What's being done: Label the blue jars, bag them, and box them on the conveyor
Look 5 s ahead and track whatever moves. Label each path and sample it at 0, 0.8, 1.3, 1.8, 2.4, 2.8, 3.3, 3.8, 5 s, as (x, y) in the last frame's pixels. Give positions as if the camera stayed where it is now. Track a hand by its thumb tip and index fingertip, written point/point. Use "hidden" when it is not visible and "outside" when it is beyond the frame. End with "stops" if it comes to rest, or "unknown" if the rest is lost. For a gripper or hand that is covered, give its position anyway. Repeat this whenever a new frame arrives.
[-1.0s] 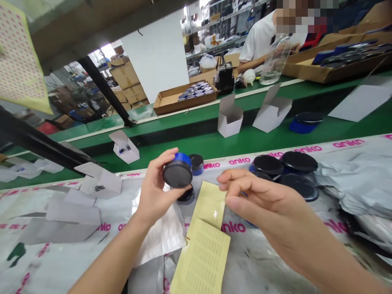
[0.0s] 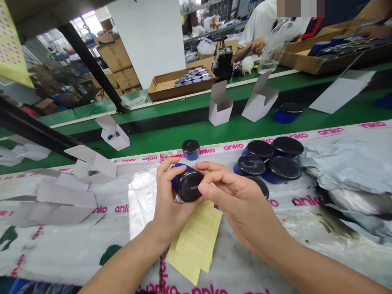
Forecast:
small blue jar with black lid: (187, 183) (186, 184) (187, 185) (190, 187) (241, 140) (216, 158) stops
yellow label sheet: (200, 235) (200, 235) (200, 235) (200, 235) (200, 235) (200, 235) (200, 234) (213, 235) (206, 240)
left hand: (206, 192)/(185, 168) (206, 193)/(187, 170) (209, 195)/(188, 171) (207, 196)/(189, 171) (206, 223)/(199, 189) unknown
right hand: (197, 183)/(201, 190) (194, 190)/(198, 200) (195, 189)/(197, 198) (201, 182)/(214, 179) (228, 153)/(231, 126) (215, 164)/(212, 153) (216, 211)/(208, 208) (235, 210)/(229, 217) (279, 194)/(282, 200)

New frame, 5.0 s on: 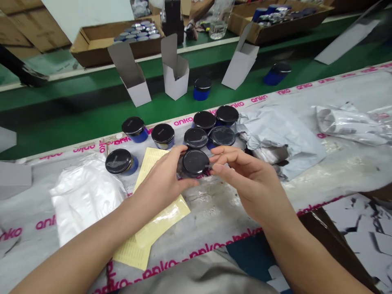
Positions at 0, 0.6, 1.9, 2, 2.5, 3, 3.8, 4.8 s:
large blue jar with black lid: (195, 164) (193, 174) (182, 180) (183, 181) (184, 181) (182, 182) hidden (170, 181)
clear plastic bag: hidden hidden hidden hidden hidden hidden (78, 198) (50, 157)
left hand: (198, 180)/(192, 152) (204, 195)/(194, 154) (186, 190)/(184, 168) (185, 189)/(184, 169) (182, 190)/(184, 170) (190, 193)/(189, 167) (69, 167)/(69, 173) (16, 156)/(25, 168)
right hand: (213, 165)/(215, 170) (210, 175)/(212, 178) (191, 185)/(190, 190) (192, 185)/(190, 189) (193, 184)/(192, 187) (183, 181)/(185, 163) (81, 188)/(81, 185) (57, 139)/(56, 148)

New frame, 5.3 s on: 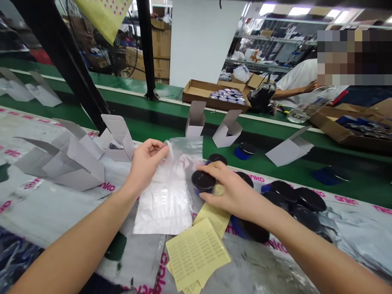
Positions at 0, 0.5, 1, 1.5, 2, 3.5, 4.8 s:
small blue jar with black lid: (203, 183) (175, 181) (187, 163) (191, 157) (188, 160) (176, 122) (166, 115)
clear plastic bag: (183, 158) (173, 159) (192, 146) (190, 146) (187, 159) (176, 122) (166, 115)
left hand: (170, 147)/(164, 148) (171, 152)/(168, 156) (176, 152)/(173, 154) (182, 160)/(182, 160) (181, 149)/(177, 152) (182, 130)/(178, 117) (187, 131)/(179, 131)
right hand: (204, 193)/(193, 173) (168, 176)/(164, 163) (181, 158)/(195, 155) (189, 139)/(194, 152) (192, 153)/(199, 155) (178, 130)/(176, 120) (189, 132)/(194, 122)

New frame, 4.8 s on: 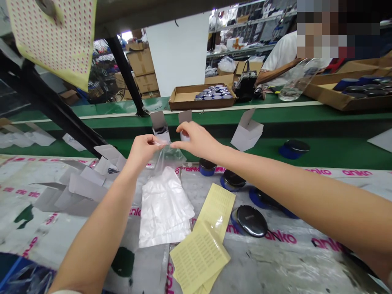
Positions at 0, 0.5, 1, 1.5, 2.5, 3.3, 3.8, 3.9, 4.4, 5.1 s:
small blue jar with black lid: (207, 167) (207, 167) (207, 167) (206, 161) (196, 156) (190, 148) (183, 154) (183, 157) (176, 149) (160, 131)
clear plastic bag: (168, 158) (183, 158) (182, 154) (181, 153) (178, 150) (183, 146) (183, 153) (183, 155) (175, 149) (160, 131)
left hand: (169, 144)/(163, 146) (187, 152)/(180, 152) (179, 144)/(174, 148) (174, 143)/(173, 147) (172, 141)/(169, 143) (183, 155)/(184, 155) (179, 153)/(177, 153) (178, 155)/(177, 156) (163, 140)/(157, 134) (167, 140)/(162, 130)
right hand: (172, 145)/(175, 134) (174, 139)/(180, 142) (184, 144)/(178, 146) (205, 169)/(197, 155) (184, 160)/(189, 134) (186, 136)/(188, 145) (178, 150)/(190, 153) (179, 154)/(192, 153) (174, 157)/(171, 147) (164, 135)/(160, 132)

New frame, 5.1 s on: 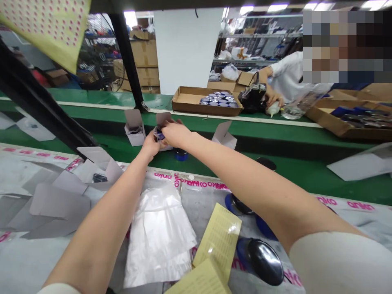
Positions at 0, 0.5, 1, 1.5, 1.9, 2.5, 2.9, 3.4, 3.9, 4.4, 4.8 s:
small blue jar with black lid: (161, 134) (160, 137) (160, 145) stops
small blue jar with black lid: (182, 154) (182, 154) (192, 178) (207, 216) (205, 212) (205, 212) (205, 212) (204, 213) (203, 212) (206, 219) (205, 223)
yellow label sheet: (201, 281) (201, 281) (201, 281) outside outside outside outside outside stops
clear plastic bag: (161, 134) (160, 137) (160, 144) stops
left hand: (168, 145)/(164, 133) (161, 148)/(157, 137) unknown
right hand: (165, 139)/(162, 135) (165, 143)/(161, 135) (213, 235)/(216, 231) (226, 290)/(217, 269) outside outside (235, 292)/outside (252, 254)/(254, 259) (241, 232)/(245, 238) (219, 235)/(223, 244) (214, 229)/(216, 238)

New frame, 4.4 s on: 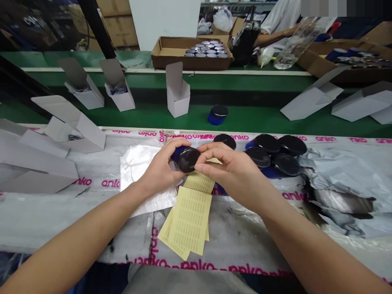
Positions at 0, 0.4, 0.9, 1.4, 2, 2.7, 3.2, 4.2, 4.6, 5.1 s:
small blue jar with black lid: (186, 158) (182, 159) (181, 159) (182, 159) (188, 156) (183, 158) (180, 159) (180, 159) (180, 159) (179, 151)
clear plastic bag: hidden hidden hidden hidden hidden (150, 166) (147, 165) (135, 131) (147, 133) (154, 130)
left hand: (194, 169)/(191, 147) (196, 170)/(190, 147) (195, 171)/(190, 148) (193, 172)/(190, 148) (195, 172)/(191, 143) (149, 134)/(143, 143) (144, 152)/(146, 141) (148, 122)/(140, 138) (156, 132)/(141, 141) (161, 131)/(157, 133)
right hand: (195, 164)/(198, 169) (191, 161)/(193, 168) (189, 159)/(190, 165) (190, 159)/(191, 165) (186, 170)/(180, 143) (161, 147)/(159, 138) (152, 140)/(148, 143) (147, 144)/(152, 138) (170, 124)/(170, 122) (178, 162)/(173, 113)

